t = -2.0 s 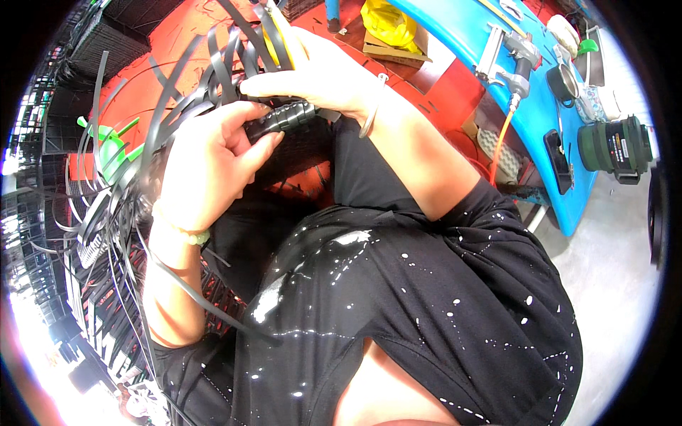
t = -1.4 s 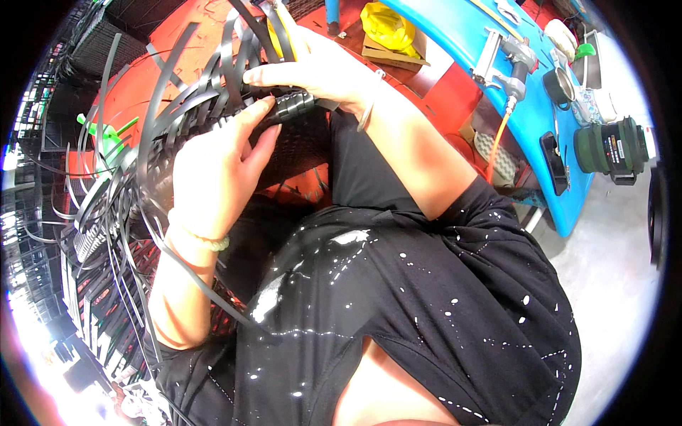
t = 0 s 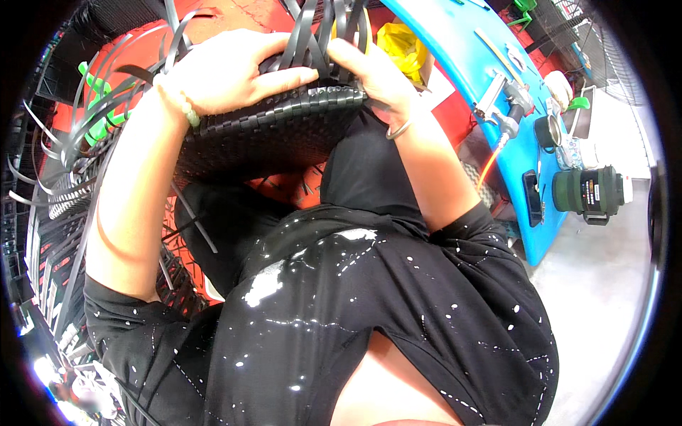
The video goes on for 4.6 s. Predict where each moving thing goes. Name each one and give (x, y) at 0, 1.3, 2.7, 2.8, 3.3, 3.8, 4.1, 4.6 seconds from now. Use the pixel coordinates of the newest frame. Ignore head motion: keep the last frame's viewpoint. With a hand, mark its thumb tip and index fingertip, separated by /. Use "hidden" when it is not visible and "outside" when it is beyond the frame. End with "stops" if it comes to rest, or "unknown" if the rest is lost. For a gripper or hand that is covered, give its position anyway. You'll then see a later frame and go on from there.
yellow-handled scissors: (362, 30) (340, 34) (378, 77) (381, 84) (375, 79) (363, 76) (360, 75) (369, 82)
black woven basket with loose strips: (243, 133) (248, 118) (256, 114) stops
left hand: (302, 77)/(301, 48) (296, 40)/(298, 32) (329, 44)/(300, 51) (339, 47)/(311, 54) (346, 52)/(312, 62) (331, 48)/(308, 55) (323, 50)/(311, 53) (335, 47)/(315, 52)
right hand: (327, 46)/(311, 39) (365, 63)/(314, 50) (384, 110)/(419, 81) (385, 113)/(421, 87) (390, 110)/(415, 70) (386, 106)/(389, 50) (377, 108)/(402, 70) (372, 107)/(399, 77)

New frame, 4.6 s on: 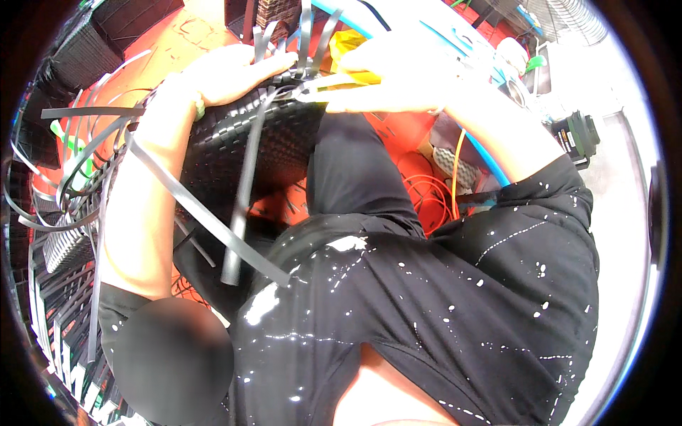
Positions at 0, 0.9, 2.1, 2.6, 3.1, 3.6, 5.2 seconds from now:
yellow-handled scissors: (330, 87) (342, 85) (340, 85) (345, 84) (343, 85) (345, 84) (342, 90)
black woven basket with loose strips: (232, 143) (247, 146) (252, 146) (258, 144) (253, 145) stops
left hand: (293, 61)/(274, 71) (304, 64)/(277, 75) (315, 68)/(285, 75) (326, 66)/(298, 73) (321, 67)/(297, 75) (319, 68)/(296, 76) (311, 70)/(289, 80)
right hand: (338, 110)/(357, 77) (349, 102)/(377, 83) (345, 106)/(371, 80) (352, 101)/(377, 69) (347, 101)/(370, 66) (351, 110)/(369, 76) (355, 112)/(392, 92)

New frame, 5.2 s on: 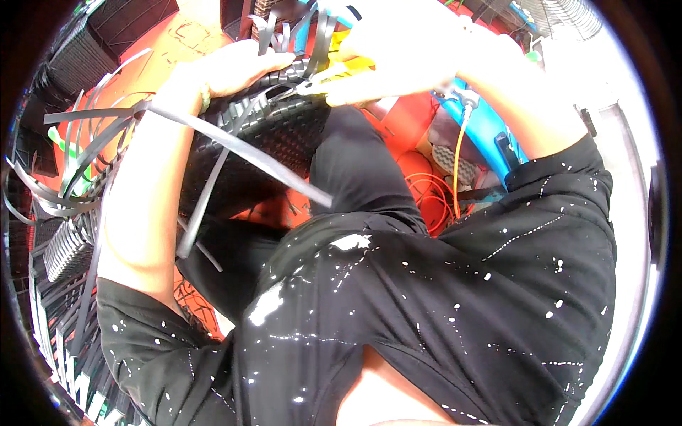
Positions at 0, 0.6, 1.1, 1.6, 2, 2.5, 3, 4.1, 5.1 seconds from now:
yellow-handled scissors: (325, 79) (324, 74) (343, 77) (333, 78) (323, 80) (337, 77) (325, 79) (319, 86) (331, 82)
left hand: (294, 63)/(272, 77) (286, 65)/(273, 75) (284, 57)/(268, 71) (293, 56)/(275, 69) (295, 58)/(278, 69) (302, 56)/(283, 64) (298, 61)/(285, 66) (295, 61)/(280, 72) (303, 59)/(279, 69)
right hand: (340, 101)/(382, 81) (348, 96)/(359, 64) (350, 103)/(374, 74) (357, 99)/(378, 75) (344, 103)/(395, 80) (350, 98)/(384, 78) (344, 100)/(381, 78) (344, 106)/(373, 75) (331, 99)/(356, 73)

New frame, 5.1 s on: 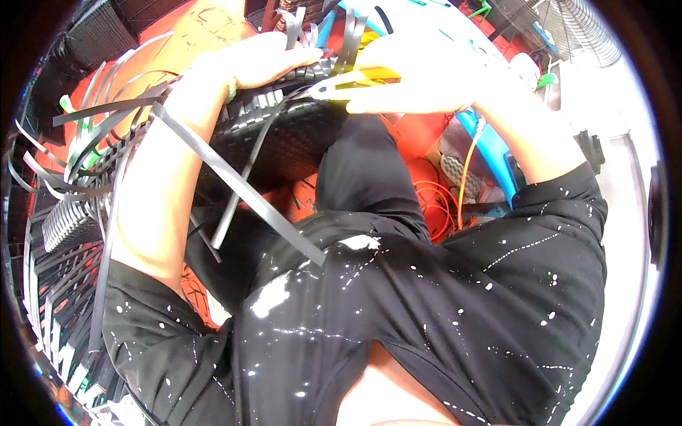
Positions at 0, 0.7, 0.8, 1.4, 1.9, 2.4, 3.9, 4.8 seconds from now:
yellow-handled scissors: (345, 85) (343, 89) (339, 90) (328, 94) (331, 93) (327, 94) (330, 98) (343, 100)
black woven basket with loose strips: (252, 136) (255, 139) (251, 141) (245, 144) (248, 142) (236, 147) (247, 143) (259, 144)
left hand: (318, 60)/(293, 67) (332, 60)/(295, 74) (330, 61)/(294, 75) (307, 69)/(283, 81) (302, 68)/(311, 67) (307, 63)/(283, 68) (323, 63)/(297, 73) (335, 65)/(304, 74)
right hand: (345, 102)/(369, 78) (349, 106)/(366, 57) (347, 108)/(365, 53) (347, 116)/(357, 74) (355, 111)/(378, 78) (337, 114)/(365, 83) (335, 121)/(367, 92) (342, 123)/(374, 91)

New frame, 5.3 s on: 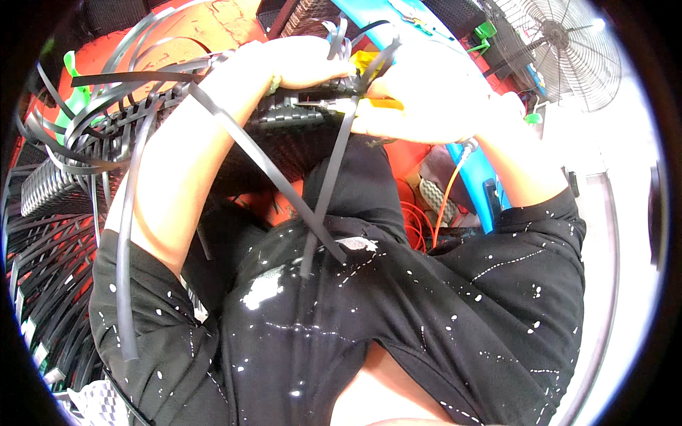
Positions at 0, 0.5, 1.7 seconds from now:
yellow-handled scissors: (358, 105) (350, 107) (343, 98)
black woven basket with loose strips: (264, 134) (259, 133) (248, 135)
left hand: (362, 71)/(325, 75) (348, 67)/(321, 70) (347, 70)/(311, 74)
right hand: (361, 130)/(381, 96) (349, 129)/(377, 104) (354, 126)/(370, 84)

